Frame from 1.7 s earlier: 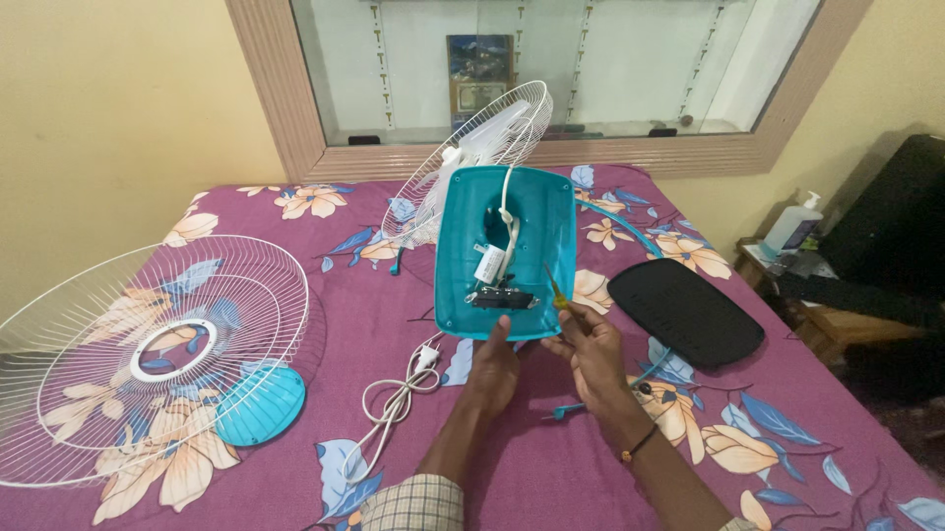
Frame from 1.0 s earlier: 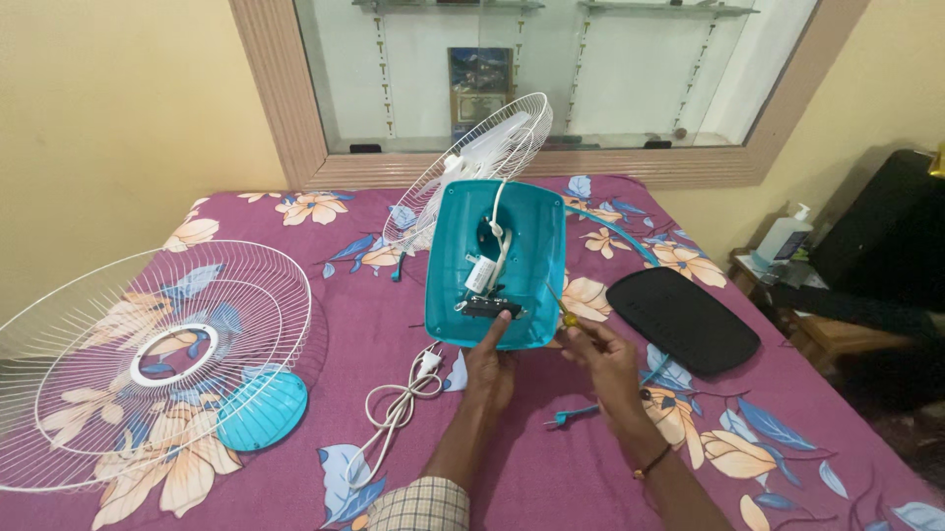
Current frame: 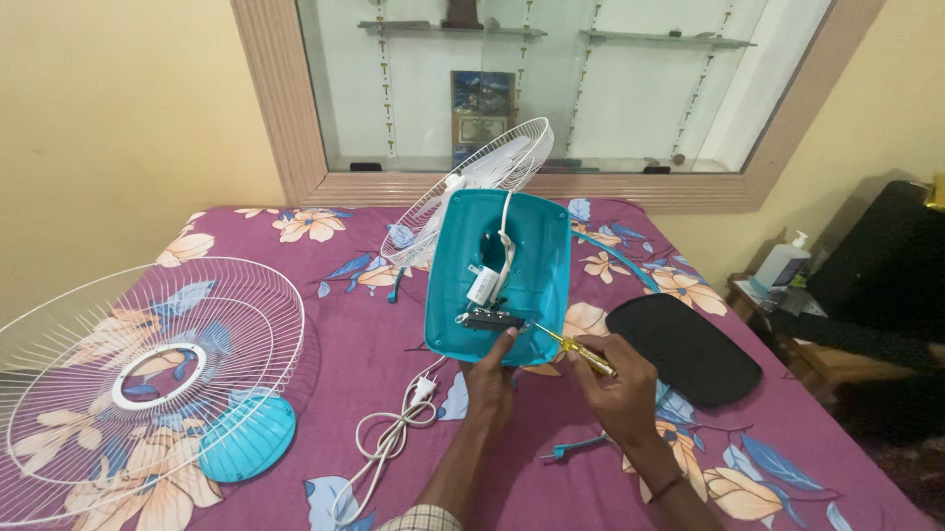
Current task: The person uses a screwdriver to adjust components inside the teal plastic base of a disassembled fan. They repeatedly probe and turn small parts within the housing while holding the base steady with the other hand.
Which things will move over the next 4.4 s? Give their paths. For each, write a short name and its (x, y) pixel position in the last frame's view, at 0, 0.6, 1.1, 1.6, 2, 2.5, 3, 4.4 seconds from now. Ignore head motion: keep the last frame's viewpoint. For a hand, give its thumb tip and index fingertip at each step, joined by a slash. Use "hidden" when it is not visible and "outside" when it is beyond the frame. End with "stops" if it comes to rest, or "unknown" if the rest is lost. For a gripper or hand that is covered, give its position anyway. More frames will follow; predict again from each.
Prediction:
right hand: (573, 353)/(579, 344) (569, 368)/(573, 354) (566, 368)/(570, 353) (563, 364)/(566, 351) (556, 356)/(562, 352) (556, 348)/(563, 343) (577, 351)/(575, 335) (583, 348)/(577, 352)

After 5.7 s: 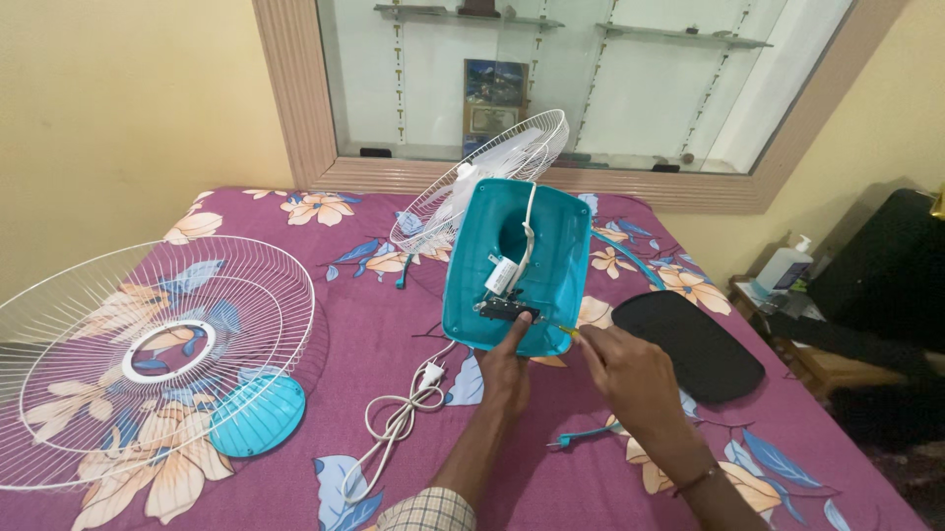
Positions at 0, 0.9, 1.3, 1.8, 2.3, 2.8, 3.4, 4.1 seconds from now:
right hand: (580, 342)/(580, 331) (601, 344)/(600, 325) (597, 348)/(592, 329) (591, 346)/(588, 326) (592, 330)/(595, 345) (598, 342)/(597, 325) stops

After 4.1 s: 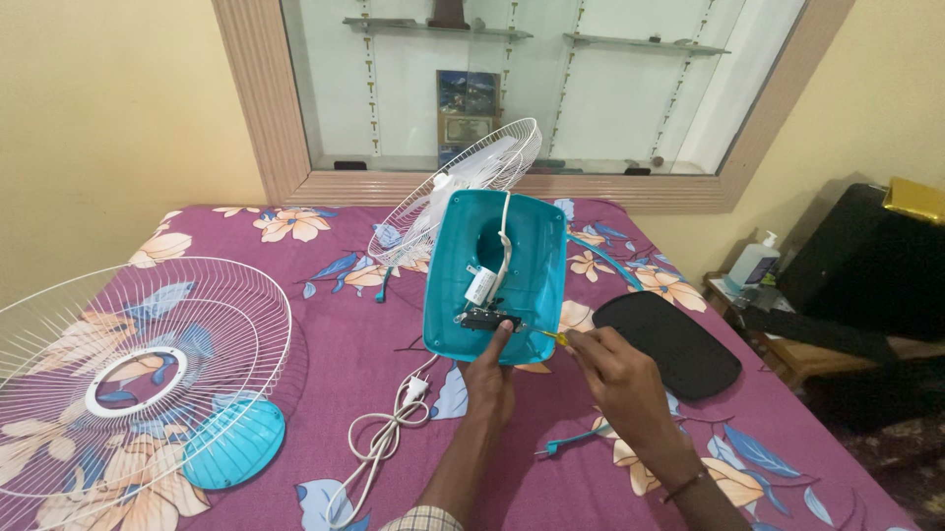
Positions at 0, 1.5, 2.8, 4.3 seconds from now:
right hand: (572, 354)/(569, 334) (574, 355)/(571, 338) (566, 341)/(569, 355) (584, 358)/(564, 337)

